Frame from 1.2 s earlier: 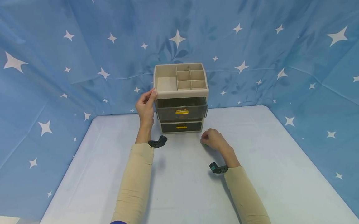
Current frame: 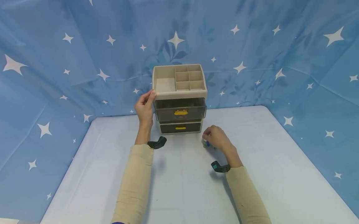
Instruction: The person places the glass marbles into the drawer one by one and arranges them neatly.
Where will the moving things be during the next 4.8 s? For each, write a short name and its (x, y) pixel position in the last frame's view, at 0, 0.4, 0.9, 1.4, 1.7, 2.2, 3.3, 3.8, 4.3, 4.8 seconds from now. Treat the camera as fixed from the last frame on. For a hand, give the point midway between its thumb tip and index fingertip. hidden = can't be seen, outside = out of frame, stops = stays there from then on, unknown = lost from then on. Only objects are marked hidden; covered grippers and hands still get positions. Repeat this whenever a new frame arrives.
small glass marble: (203, 136) (205, 131) (208, 124) (209, 119) (210, 116) (208, 114) (202, 104) hidden hidden hidden
right hand: (206, 136) (209, 131) (212, 124) (213, 120) (215, 117) (213, 114) (206, 105) (207, 105) (209, 107) (212, 111)

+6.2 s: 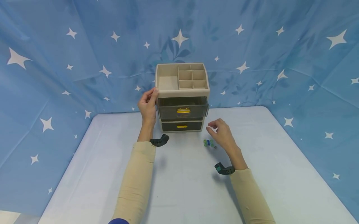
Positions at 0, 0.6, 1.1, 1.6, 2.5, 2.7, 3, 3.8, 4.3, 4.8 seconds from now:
green glass marble: (205, 141) (205, 141) (205, 141) (205, 141) (205, 142) (205, 141) (205, 141) (207, 135) (208, 132) (209, 129)
right hand: (211, 127) (210, 133) (209, 136) (208, 140) (208, 140) (208, 140) (209, 139) (211, 135) (212, 132) (212, 128)

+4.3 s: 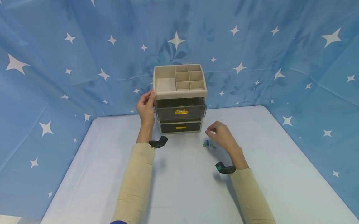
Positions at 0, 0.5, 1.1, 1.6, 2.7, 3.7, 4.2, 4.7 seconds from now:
green glass marble: (206, 132) (206, 129) (206, 126) (207, 123) (206, 109) (202, 102) (202, 103) hidden
right hand: (210, 132) (210, 128) (210, 126) (211, 124) (209, 111) (206, 103) stops

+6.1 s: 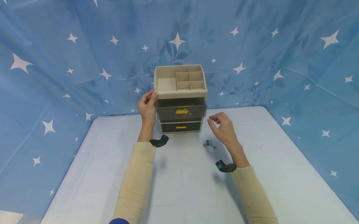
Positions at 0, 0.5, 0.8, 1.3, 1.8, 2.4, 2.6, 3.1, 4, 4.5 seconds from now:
right hand: (212, 120) (211, 125) (211, 126) (211, 130) (211, 134) (211, 137) (211, 139) (211, 139) (210, 140) (211, 137)

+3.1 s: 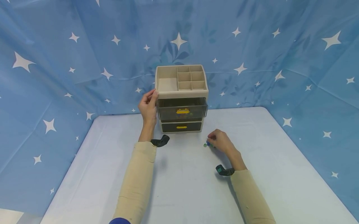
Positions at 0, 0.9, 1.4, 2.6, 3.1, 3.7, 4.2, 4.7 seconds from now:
blue glass marble: (208, 141) (207, 141) (208, 138) (209, 128) (209, 120) (207, 107) (203, 103) hidden
right hand: (211, 139) (211, 140) (211, 137) (213, 128) (214, 121) (211, 107) (207, 103) (206, 103)

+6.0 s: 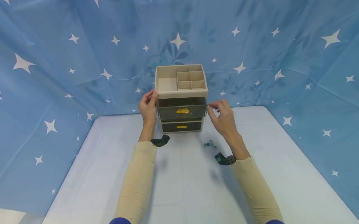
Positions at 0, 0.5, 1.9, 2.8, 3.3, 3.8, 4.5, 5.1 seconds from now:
right hand: (212, 107) (215, 113) (215, 128) (214, 136) (214, 139) stops

